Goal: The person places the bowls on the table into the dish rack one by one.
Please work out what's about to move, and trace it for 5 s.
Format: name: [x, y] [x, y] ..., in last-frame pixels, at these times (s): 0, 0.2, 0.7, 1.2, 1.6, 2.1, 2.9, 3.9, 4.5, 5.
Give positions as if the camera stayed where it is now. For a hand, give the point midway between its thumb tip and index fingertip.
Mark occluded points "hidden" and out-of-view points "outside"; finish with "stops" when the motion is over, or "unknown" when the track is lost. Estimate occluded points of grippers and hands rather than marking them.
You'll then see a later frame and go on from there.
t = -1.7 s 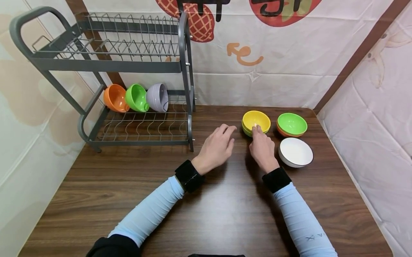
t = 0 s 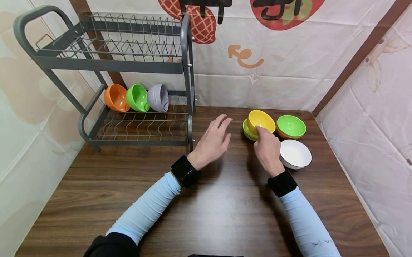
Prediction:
yellow bowl: [261, 122] [262, 122] [261, 123] [256, 122] [248, 120] [237, 118] [228, 117] [168, 115] [170, 107] [180, 98]
left hand: [222, 127] [221, 126] [216, 123] [217, 123] [219, 124] [222, 122] [217, 118] [165, 118] [166, 108] [172, 99]
right hand: [250, 131] [251, 132] [250, 133] [245, 132] [238, 131] [228, 130] [217, 130] [189, 136] [183, 135] [182, 135]

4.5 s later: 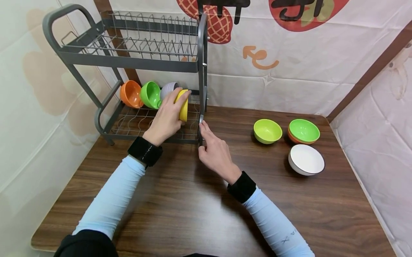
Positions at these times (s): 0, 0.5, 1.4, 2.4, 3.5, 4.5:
yellow bowl: [183, 106] [193, 98] [195, 100] [196, 101] [192, 98] [192, 98]
left hand: [178, 106] [185, 98] [187, 98] [187, 96] [207, 138] [256, 149]
right hand: [194, 135] [193, 134] [193, 135] [194, 136] [214, 141] [284, 160]

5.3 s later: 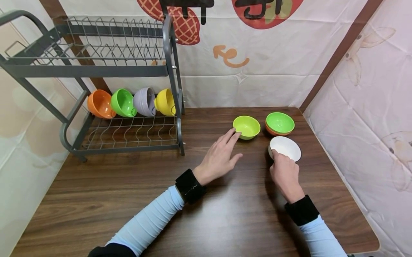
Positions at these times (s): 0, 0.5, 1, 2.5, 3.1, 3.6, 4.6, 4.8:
white bowl with dark rim: [285, 149] [277, 146] [270, 142] [234, 130] [224, 129] [202, 125] [159, 125] [152, 124]
left hand: [233, 144] [230, 141] [226, 139] [217, 133] [213, 129] [193, 128] [155, 129] [148, 129]
right hand: [266, 158] [261, 153] [255, 149] [221, 140] [211, 139] [198, 140] [172, 144] [172, 144]

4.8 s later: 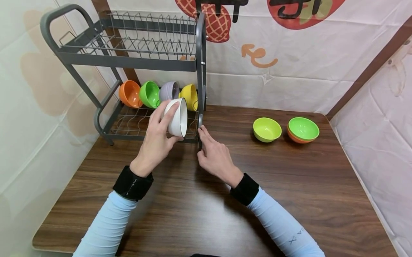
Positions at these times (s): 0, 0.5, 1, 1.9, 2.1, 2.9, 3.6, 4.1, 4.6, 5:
white bowl with dark rim: [177, 117] [145, 116] [117, 115] [121, 115] stops
left hand: [172, 122] [141, 119] [114, 117] [112, 116] [111, 116] [107, 116] [120, 108] [189, 133] [220, 135] [234, 135]
right hand: [192, 138] [192, 139] [191, 139] [190, 139] [190, 139] [190, 139] [195, 141] [217, 141] [231, 137] [254, 136]

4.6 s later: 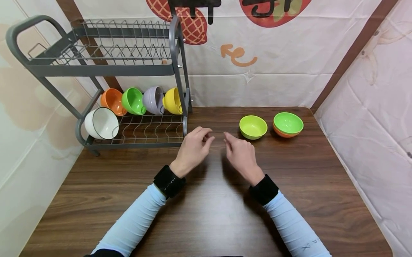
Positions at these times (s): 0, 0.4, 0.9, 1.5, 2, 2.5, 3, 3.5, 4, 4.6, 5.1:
lime green bowl: [253, 127] [253, 127] [253, 126] [256, 130] [259, 132] [254, 130] [243, 127] [234, 121] [227, 120] [205, 121] [187, 124]
left hand: [205, 135] [219, 135] [228, 132] [229, 133] [230, 133] [227, 132] [223, 130] [220, 124] [215, 122] [202, 124] [182, 127]
right hand: [216, 137] [239, 134] [245, 135] [246, 142] [248, 145] [241, 141] [230, 139] [221, 135] [214, 137] [203, 134] [183, 136]

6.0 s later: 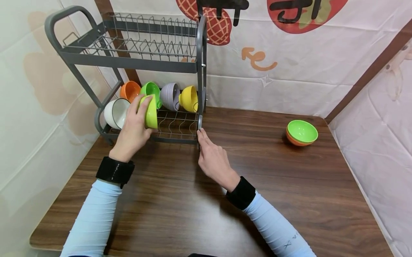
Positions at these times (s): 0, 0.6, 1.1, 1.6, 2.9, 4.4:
left hand: [145, 114] [138, 118] [135, 117] [133, 117] [209, 140] [270, 132]
right hand: [191, 139] [191, 139] [190, 138] [190, 139] [219, 140] [287, 137]

